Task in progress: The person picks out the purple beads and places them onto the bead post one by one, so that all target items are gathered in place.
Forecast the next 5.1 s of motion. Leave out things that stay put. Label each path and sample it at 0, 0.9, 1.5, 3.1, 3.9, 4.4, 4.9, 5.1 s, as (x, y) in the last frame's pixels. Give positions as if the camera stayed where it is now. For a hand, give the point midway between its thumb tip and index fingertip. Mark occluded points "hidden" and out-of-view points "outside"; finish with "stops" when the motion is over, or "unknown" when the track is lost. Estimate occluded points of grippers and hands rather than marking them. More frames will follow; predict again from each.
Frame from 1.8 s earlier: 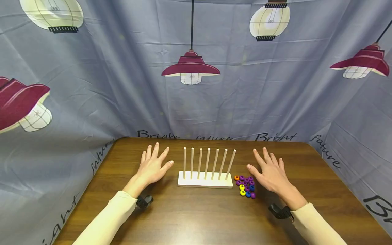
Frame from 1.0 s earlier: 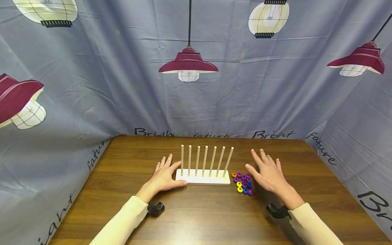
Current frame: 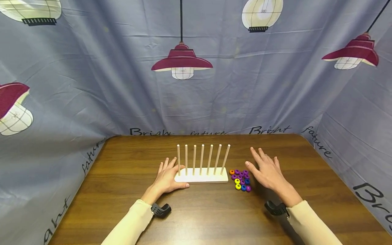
purple bead: (246, 173) (246, 173) (246, 173) (246, 173) (246, 172) (247, 170) (244, 163) (242, 159)
right hand: (253, 155) (252, 164) (250, 168) (248, 173) (250, 173) (250, 171) (247, 164) (245, 161)

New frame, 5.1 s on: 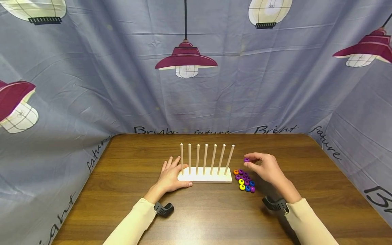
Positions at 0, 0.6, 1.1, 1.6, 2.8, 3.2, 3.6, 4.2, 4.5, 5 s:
purple bead: (247, 160) (242, 147) (239, 141) (235, 142) (233, 149) (232, 151) (231, 152) (225, 173) stops
right hand: (249, 162) (245, 150) (241, 144) (237, 145) (235, 152) (234, 154) (234, 154) (236, 155) (239, 155) (245, 159)

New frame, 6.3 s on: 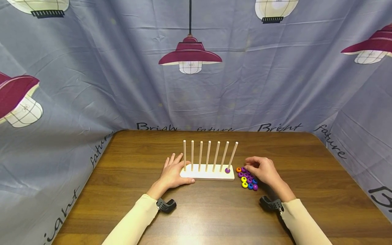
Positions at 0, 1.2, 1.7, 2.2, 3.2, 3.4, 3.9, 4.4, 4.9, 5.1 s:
purple bead: (244, 169) (244, 169) (244, 169) (244, 169) (245, 167) (245, 167) (244, 165) (242, 161) (241, 151) (242, 146)
right hand: (250, 165) (250, 170) (247, 170) (247, 170) (248, 169) (248, 169) (248, 168) (245, 163) (245, 153) (246, 148)

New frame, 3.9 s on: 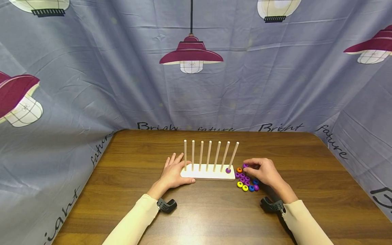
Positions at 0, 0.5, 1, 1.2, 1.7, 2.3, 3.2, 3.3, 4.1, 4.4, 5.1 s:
purple bead: (245, 165) (243, 161) (242, 151) (243, 146) (242, 138) (238, 140) (236, 145) (236, 145) (229, 167) stops
right hand: (249, 168) (246, 163) (246, 153) (247, 149) (245, 140) (242, 142) (240, 146) (240, 147) (244, 148) (245, 149) (253, 157)

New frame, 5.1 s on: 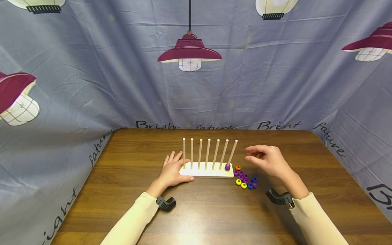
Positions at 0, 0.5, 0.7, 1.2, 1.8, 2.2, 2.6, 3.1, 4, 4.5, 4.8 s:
right hand: (251, 155) (261, 171) (263, 175) (263, 184) (258, 185) (256, 184) (259, 184) (261, 184) stops

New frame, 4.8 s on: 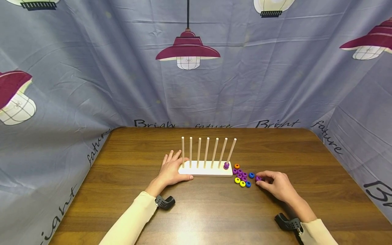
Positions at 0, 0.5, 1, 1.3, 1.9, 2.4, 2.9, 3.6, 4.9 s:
purple bead: (258, 178) (258, 175) (253, 163) (249, 156) (247, 144) (241, 137) (238, 134) (236, 136) (235, 142)
right hand: (261, 181) (260, 176) (256, 165) (253, 158) (249, 146) (243, 138) (240, 136) (238, 138) (238, 144)

